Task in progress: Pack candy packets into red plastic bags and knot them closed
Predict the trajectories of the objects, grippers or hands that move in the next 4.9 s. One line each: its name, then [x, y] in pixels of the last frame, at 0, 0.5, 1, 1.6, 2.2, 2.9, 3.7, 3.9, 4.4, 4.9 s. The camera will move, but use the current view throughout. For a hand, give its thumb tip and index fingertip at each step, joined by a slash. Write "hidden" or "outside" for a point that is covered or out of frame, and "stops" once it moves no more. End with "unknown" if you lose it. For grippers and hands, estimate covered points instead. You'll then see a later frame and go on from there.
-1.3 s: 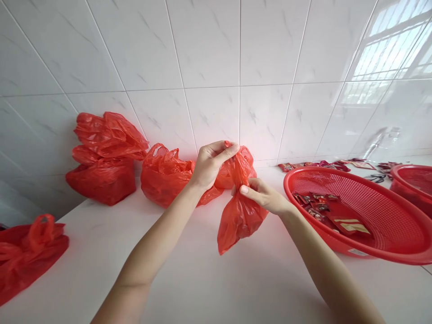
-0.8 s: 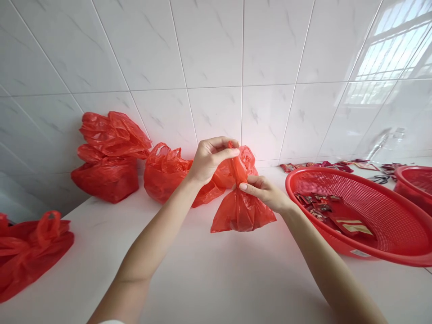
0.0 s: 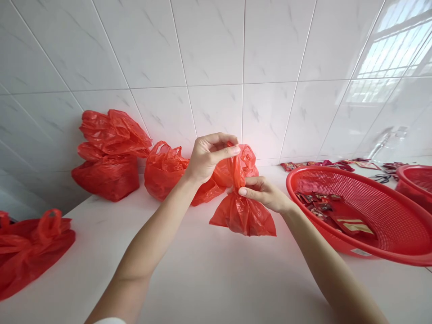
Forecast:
red plastic bag of candy: [242, 207] [240, 217] [235, 214] [80, 211] [90, 213] stops
left hand: [243, 150]/[237, 143] [239, 156]/[230, 150] [236, 178]/[238, 179] [68, 171]/[68, 173] [75, 177]/[35, 165] unknown
right hand: [240, 191]/[234, 197] [232, 202]/[234, 211] [227, 203]/[225, 209] [261, 181]/[257, 180] [286, 177]/[278, 176] [266, 201]/[256, 189] [253, 183]/[255, 169] [254, 183]/[257, 153] [272, 177]/[262, 164] [286, 170]/[279, 155]

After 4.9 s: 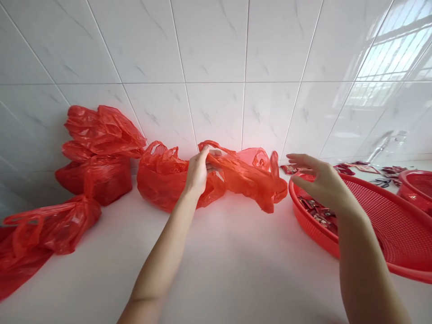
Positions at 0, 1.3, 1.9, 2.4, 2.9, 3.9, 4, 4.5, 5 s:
red plastic bag with handles: [248, 178] [230, 208] [241, 214] [245, 210] [242, 218] [247, 220] stops
left hand: [211, 143]/[219, 155] [232, 192]/[239, 174] [228, 205]/[229, 207] [235, 210]/[236, 217] [210, 226]/[213, 233] [237, 227]/[234, 225] [238, 235]/[238, 223] [239, 232]/[236, 224] [235, 231]/[229, 228]
right hand: [292, 176]/[284, 159] [247, 213]/[242, 221] [255, 228]/[258, 233] [260, 213]/[253, 220] [268, 219]/[259, 217] [265, 222]/[257, 217] [263, 229]/[255, 218] [270, 231]/[256, 217] [270, 225]/[258, 217]

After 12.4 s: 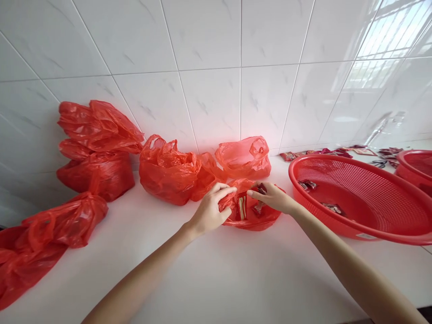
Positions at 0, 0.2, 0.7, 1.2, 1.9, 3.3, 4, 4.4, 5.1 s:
large red and gold candy packet: [240, 208] [240, 208] [240, 208] [240, 208] [240, 208] [240, 208] [239, 203] [237, 205] [244, 199]
handful of small candy packets: [260, 191] [253, 203] stops
left hand: [225, 205]/[236, 189] [220, 193]/[230, 182] [216, 211]/[222, 205] [229, 205]/[234, 196] [252, 255]/[265, 262] [239, 225]/[248, 224] [231, 211]/[236, 211] [228, 214]/[236, 209] [234, 197]/[234, 200]
right hand: [243, 195]/[255, 196] [246, 191]/[253, 193] [251, 195]/[246, 191] [285, 180]/[277, 175] [312, 199]/[312, 198] [252, 213]/[254, 213] [253, 205]/[257, 207] [252, 206]/[254, 206] [254, 207]/[250, 200]

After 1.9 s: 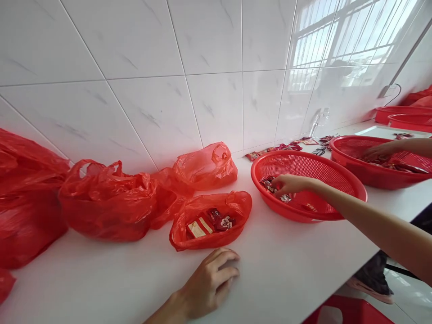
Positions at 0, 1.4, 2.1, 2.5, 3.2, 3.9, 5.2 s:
large red and gold candy packet: [200, 227] [200, 227] [203, 223] [202, 225] [203, 220] [206, 217] [208, 216]
left hand: [227, 275]/[240, 279] [209, 246]/[219, 241] [200, 231]/[207, 229] [198, 235]/[206, 227] [196, 219]/[199, 219] [203, 224]/[204, 223] [202, 222]/[205, 225]
right hand: [275, 197]/[275, 195] [223, 226]/[225, 226] [223, 218]/[227, 219] [223, 218]/[225, 218] [221, 222]/[217, 215] [216, 221]/[213, 221] [217, 216]/[220, 223]

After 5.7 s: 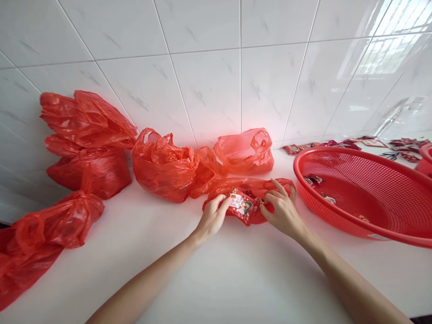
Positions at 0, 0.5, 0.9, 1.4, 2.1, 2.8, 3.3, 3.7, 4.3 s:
red plastic bag with handles: [248, 200] [244, 201] [242, 203] [241, 202] [244, 198] [243, 200] [255, 203] [251, 192] [268, 201]
large red and gold candy packet: [240, 205] [241, 205] [240, 212] [235, 196] [232, 195] [232, 197] hidden hidden hidden
left hand: [232, 197]/[229, 209] [230, 199]/[233, 202] [228, 204]/[232, 200] [225, 198]/[226, 186] [212, 187]/[206, 165] [195, 171]/[194, 163] [190, 122]/[184, 116] [259, 133]/[255, 119] [281, 143]/[281, 136]
right hand: [263, 204]/[265, 212] [259, 212]/[266, 225] [258, 217]/[257, 221] [258, 216]/[249, 199] [280, 189]/[281, 166] [290, 188]/[281, 177] [321, 114]/[324, 117] [286, 134]/[279, 124] [273, 136]/[263, 134]

